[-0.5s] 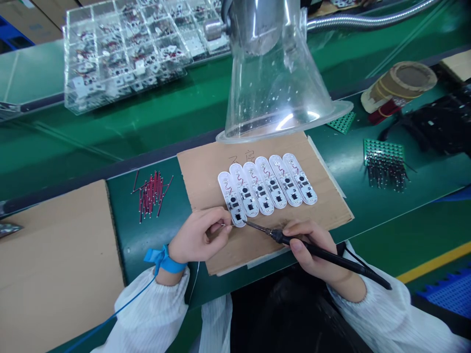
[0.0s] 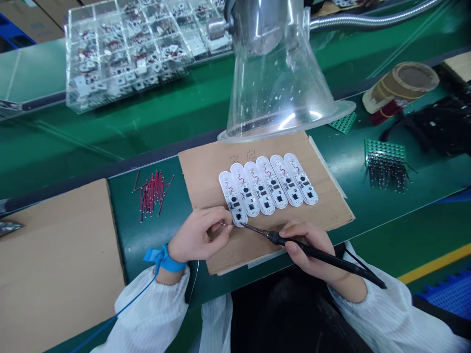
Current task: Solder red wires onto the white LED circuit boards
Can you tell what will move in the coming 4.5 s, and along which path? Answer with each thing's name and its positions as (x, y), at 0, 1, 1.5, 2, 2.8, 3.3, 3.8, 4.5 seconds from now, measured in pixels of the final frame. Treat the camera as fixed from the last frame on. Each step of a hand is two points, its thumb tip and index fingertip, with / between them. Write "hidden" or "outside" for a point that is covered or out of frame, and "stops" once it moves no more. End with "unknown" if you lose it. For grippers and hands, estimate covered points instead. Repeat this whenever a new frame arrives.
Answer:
black soldering iron: (311, 251) (313, 247) (299, 254) (342, 239) (415, 215) (411, 217) stops
thin silver solder wire: (227, 226) (223, 225) (270, 246) (286, 235) (296, 225) (294, 224) stops
left hand: (227, 225)/(228, 231) (223, 226)/(223, 232) (265, 245)/(270, 249) (275, 238)/(273, 243) (280, 228)/(280, 236) stops
right hand: (284, 240)/(283, 238) (291, 244)/(284, 234) (273, 249)/(273, 246) unknown

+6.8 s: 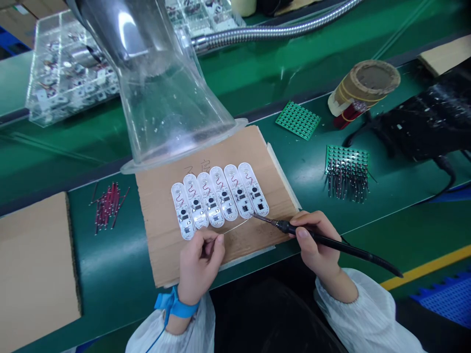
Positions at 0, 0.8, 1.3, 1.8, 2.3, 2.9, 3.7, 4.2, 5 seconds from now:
black soldering iron: (322, 240) (319, 241) (318, 241) (324, 238) (305, 236) (307, 235) (304, 236) (299, 236) (294, 236)
thin silver solder wire: (231, 229) (229, 228) (228, 228) (202, 228) (192, 208) (211, 215) stops
left hand: (218, 237)/(218, 243) (216, 235)/(216, 242) (216, 236)/(215, 243) (192, 232)/(193, 234) (183, 213)/(184, 215) (201, 217)/(204, 221) stops
right hand: (294, 228)/(293, 225) (291, 229)/(289, 226) (290, 231)/(288, 227) (301, 225)/(296, 222) (280, 224)/(278, 221) (283, 223)/(279, 222) (279, 225)/(276, 222) (275, 226)/(272, 223) (272, 225)/(269, 225)

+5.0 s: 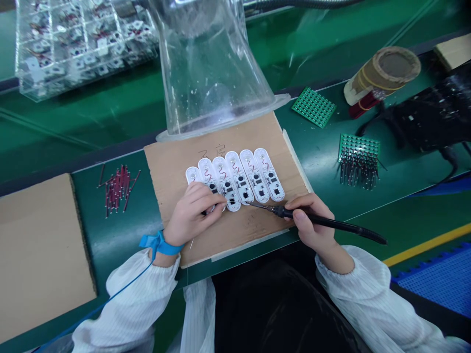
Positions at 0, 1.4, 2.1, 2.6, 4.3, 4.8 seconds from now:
black soldering iron: (314, 219) (303, 224) (302, 224) (299, 225) hidden outside
thin silver solder wire: (230, 202) (224, 203) (223, 204) (223, 205) (170, 170) (159, 214)
left hand: (224, 201)/(227, 204) (219, 203)/(219, 210) (219, 204)/(220, 212) (219, 204)/(219, 212) (174, 168)/(168, 167) (139, 220)/(159, 216)
right hand: (291, 210)/(287, 209) (282, 213)/(278, 213) (282, 214)/(278, 212) (279, 215)/(275, 212) unknown

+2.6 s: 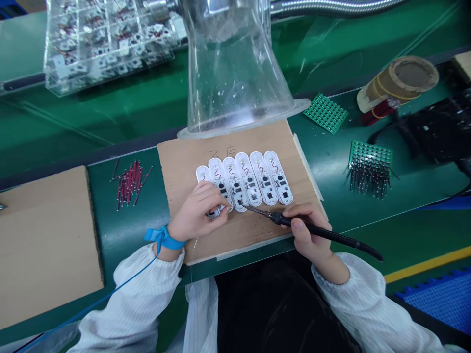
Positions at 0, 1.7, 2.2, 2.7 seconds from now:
black soldering iron: (311, 228) hidden outside outside
thin silver solder wire: (232, 205) (180, 168) (168, 210) (173, 213)
left hand: (227, 204)/(227, 212) (185, 166)/(178, 165) (150, 215)/(167, 212) (170, 216)/(172, 210)

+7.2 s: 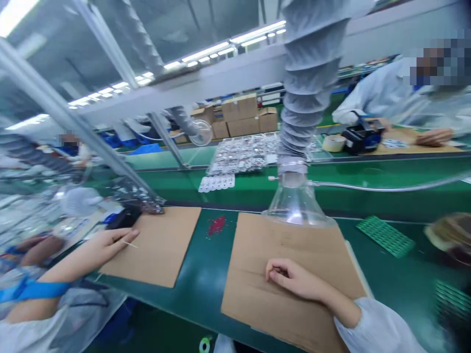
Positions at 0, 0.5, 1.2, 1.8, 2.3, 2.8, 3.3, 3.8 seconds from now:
thin silver solder wire: (131, 244) (127, 266) (123, 226) (106, 191) (92, 162) (87, 181) (87, 197) (74, 214)
left hand: (143, 233)/(138, 241) (135, 253)/(108, 272) (120, 202)/(143, 216) (24, 108)/(73, 114) (91, 127)/(102, 133) (110, 135)/(108, 162) (105, 155)/(126, 163) (91, 137)/(137, 168)
right hand: (265, 276)/(270, 284) (227, 278)/(239, 285) unknown

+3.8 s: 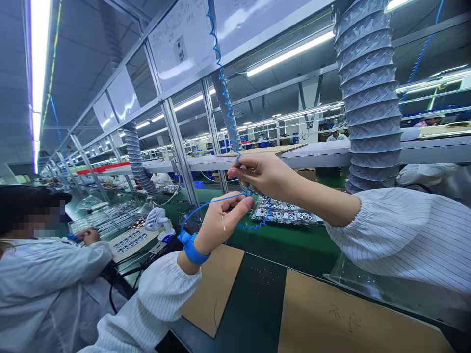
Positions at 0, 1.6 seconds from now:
thin silver solder wire: (224, 231) outside
left hand: (255, 196)/(253, 211) (308, 345)/outside

